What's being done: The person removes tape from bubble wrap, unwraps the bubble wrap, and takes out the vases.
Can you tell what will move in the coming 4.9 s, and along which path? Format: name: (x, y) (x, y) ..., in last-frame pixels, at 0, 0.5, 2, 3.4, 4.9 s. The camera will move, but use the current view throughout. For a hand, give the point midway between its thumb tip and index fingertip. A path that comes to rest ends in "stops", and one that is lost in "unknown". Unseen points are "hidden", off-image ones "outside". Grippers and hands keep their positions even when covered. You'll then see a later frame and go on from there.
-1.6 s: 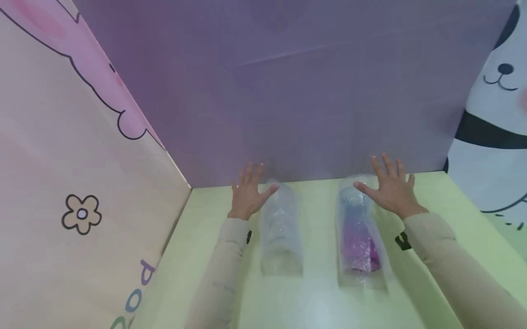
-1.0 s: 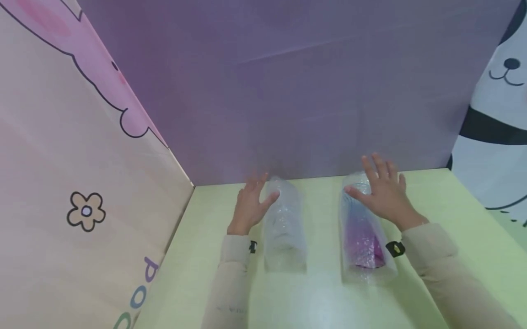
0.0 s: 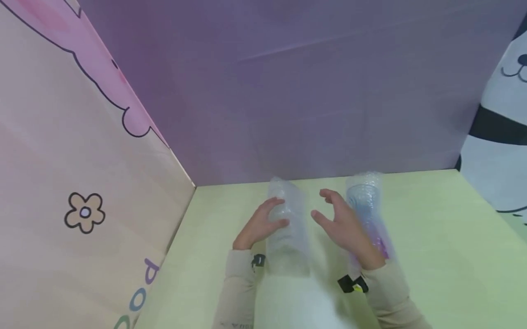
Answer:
right hand: (318, 201) (299, 208) (297, 217) (308, 218) (313, 213)

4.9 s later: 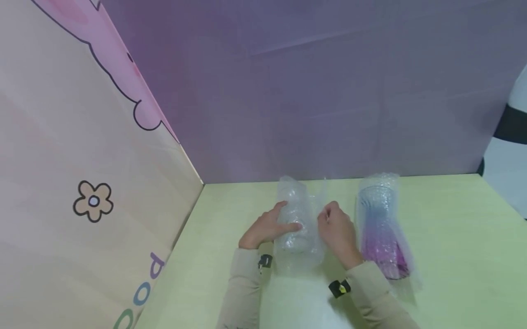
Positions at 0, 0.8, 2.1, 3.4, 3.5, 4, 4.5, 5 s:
left hand: (295, 212) (294, 211) (306, 226) (305, 231) (305, 230) (302, 227) (297, 225) (295, 224)
right hand: (324, 213) (328, 216) (346, 212) (327, 232) (328, 232) (325, 225) (324, 222) (323, 216)

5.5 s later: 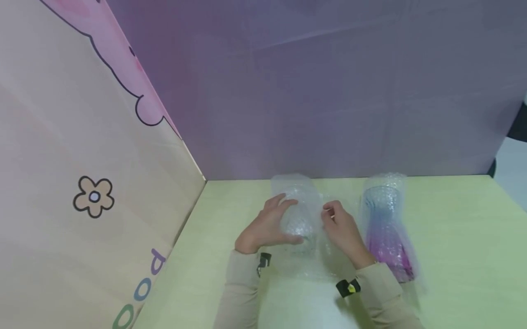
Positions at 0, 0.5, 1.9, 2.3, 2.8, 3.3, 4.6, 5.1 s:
clear bubble wrap sheet: (303, 228) (301, 227) (298, 227) (297, 228) (295, 228) (293, 228) (289, 228) (288, 228)
left hand: (301, 221) (296, 211) (273, 190) (264, 189) (258, 188) (253, 187) (236, 186) (235, 190)
right hand: (325, 209) (324, 207) (318, 215) (314, 216) (309, 217) (308, 220) stops

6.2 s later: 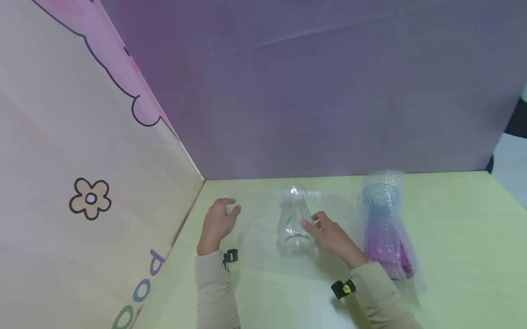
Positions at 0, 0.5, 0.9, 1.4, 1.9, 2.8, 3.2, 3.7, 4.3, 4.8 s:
left hand: (239, 203) (236, 209) (231, 207) (228, 205) (226, 203) (227, 214) (245, 212) (259, 219) (262, 226) (262, 226)

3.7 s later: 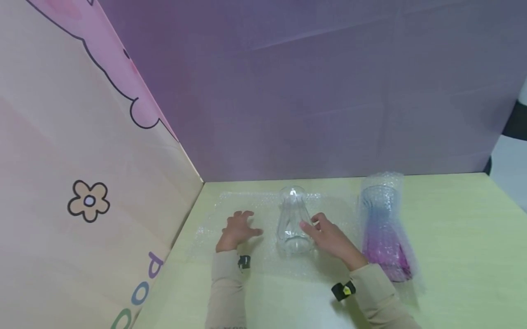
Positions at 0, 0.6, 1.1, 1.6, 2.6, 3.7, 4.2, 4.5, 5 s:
right hand: (307, 222) (307, 223) (307, 223) (307, 223) (298, 214) (298, 218) stops

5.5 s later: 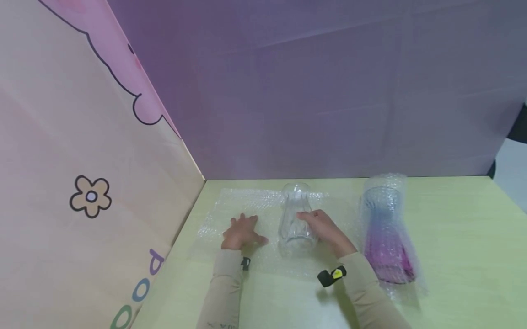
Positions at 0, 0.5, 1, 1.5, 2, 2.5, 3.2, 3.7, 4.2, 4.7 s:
clear glass vase: (297, 218) (299, 208) (302, 205) (303, 204) (304, 203) (306, 201) (308, 200) (310, 197) (311, 193) (311, 182)
right hand: (303, 216) (303, 214) (306, 212) (306, 211) (308, 210) (310, 208) (310, 204) (312, 202) (313, 197) (312, 189)

